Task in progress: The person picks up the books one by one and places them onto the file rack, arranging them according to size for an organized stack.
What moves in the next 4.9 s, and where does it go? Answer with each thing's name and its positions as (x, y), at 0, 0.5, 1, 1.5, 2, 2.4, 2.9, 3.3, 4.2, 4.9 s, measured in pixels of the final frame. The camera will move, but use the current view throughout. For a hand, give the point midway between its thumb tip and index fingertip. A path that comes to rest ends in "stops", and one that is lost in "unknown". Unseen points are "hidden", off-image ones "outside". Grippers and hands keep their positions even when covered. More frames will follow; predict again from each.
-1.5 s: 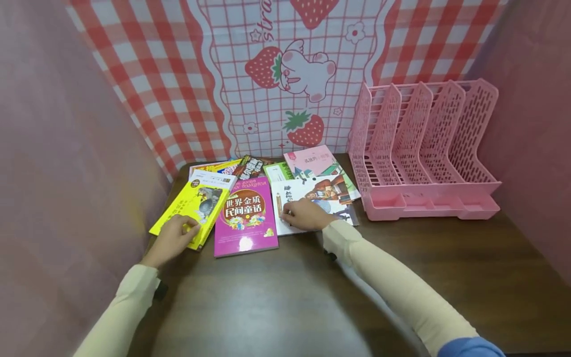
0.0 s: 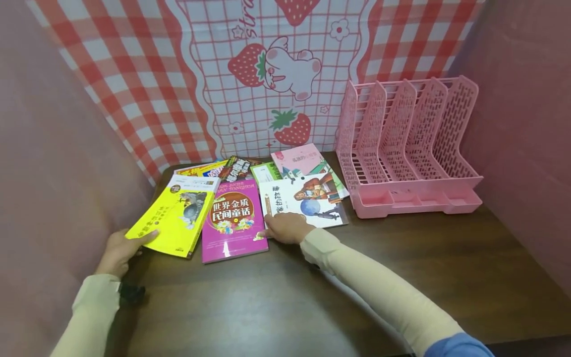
yellow book with gray illustration and white band: (177, 214) (178, 211) (180, 204) (203, 219) (212, 233) (222, 237) (231, 230) (241, 200) (289, 163) (339, 147)
left hand: (162, 232) (152, 228) (149, 212) (167, 208) (183, 202) (198, 190) (190, 218) (201, 221) (245, 214) (271, 215)
right hand: (272, 230) (271, 230) (273, 226) (248, 178) (252, 217) (257, 238) (264, 238) (272, 221) (308, 197) (341, 185)

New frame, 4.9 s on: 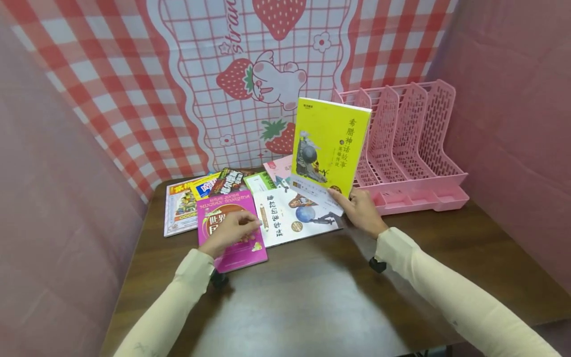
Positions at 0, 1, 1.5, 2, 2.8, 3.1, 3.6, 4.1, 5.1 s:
yellow book with gray illustration and white band: (328, 152) (379, 133) (403, 123) (413, 121) (428, 124) (439, 118) (446, 120) (460, 112) (479, 110)
left hand: (266, 223) (307, 222) (323, 220) (344, 205) (361, 203) (361, 203) (359, 188) stops
right hand: (333, 189) (373, 172) (387, 165) (398, 163) (412, 166) (420, 160) (426, 161) (436, 156) (463, 153)

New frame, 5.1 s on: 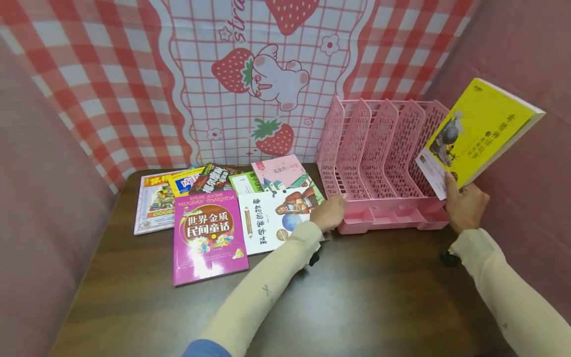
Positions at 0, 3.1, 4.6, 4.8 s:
yellow book with gray illustration and white band: (476, 137) hidden (438, 147) (438, 147)
left hand: (351, 201) (351, 200) (249, 179) (245, 183)

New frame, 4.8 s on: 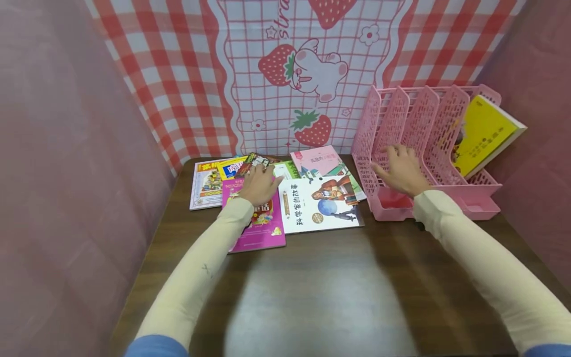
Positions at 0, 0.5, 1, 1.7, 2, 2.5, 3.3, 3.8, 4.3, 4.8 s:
magenta fairy-tale book: (255, 215) (255, 215) (255, 215) (255, 215) (252, 213) (253, 212) (247, 197) (251, 199) (271, 185) (300, 171)
left hand: (284, 171) (271, 175) (251, 185) (233, 211) (235, 218) (243, 216) (237, 202) (240, 202) (243, 200) (261, 199)
right hand: (380, 158) (342, 169) (317, 180) (289, 216) (288, 220) (289, 220) (279, 211) (271, 213) (289, 209) (313, 198)

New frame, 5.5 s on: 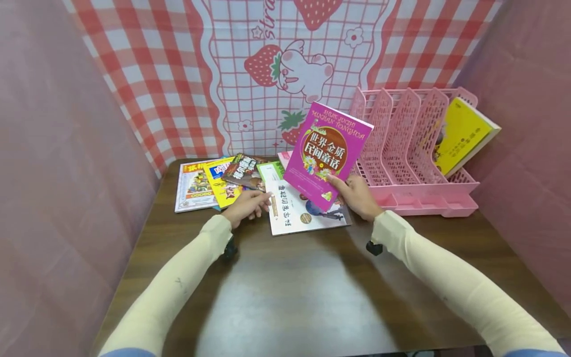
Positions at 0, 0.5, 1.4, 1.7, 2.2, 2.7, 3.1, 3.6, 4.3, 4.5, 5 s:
magenta fairy-tale book: (327, 156) (353, 147) (386, 140) (389, 140) (397, 141) (400, 142) (403, 139) (430, 139) (485, 128) (470, 134) (449, 134)
left hand: (276, 198) (290, 196) (327, 196) (347, 198) (368, 201) (372, 196) stops
right hand: (334, 182) (354, 176) (380, 172) (384, 172) (392, 173) (395, 174) (399, 171) (419, 171) (467, 165) (462, 166) (445, 163)

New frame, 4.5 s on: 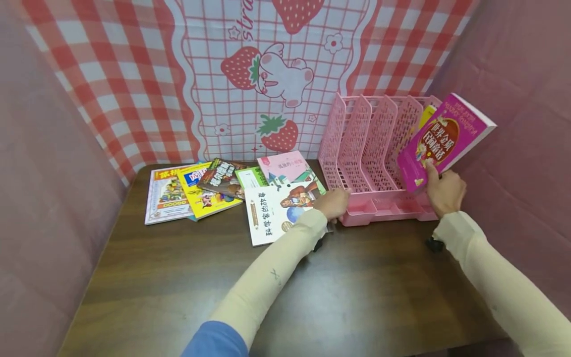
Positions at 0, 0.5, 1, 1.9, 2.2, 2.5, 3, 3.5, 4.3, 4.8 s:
magenta fairy-tale book: (443, 142) (424, 141) (409, 150) (405, 143) stops
left hand: (354, 198) (354, 198) (353, 198) (352, 200) (351, 198) (340, 196) (289, 196) (253, 201) (241, 211) (244, 234)
right hand: (436, 172) (421, 168) (421, 162) (415, 155) unknown

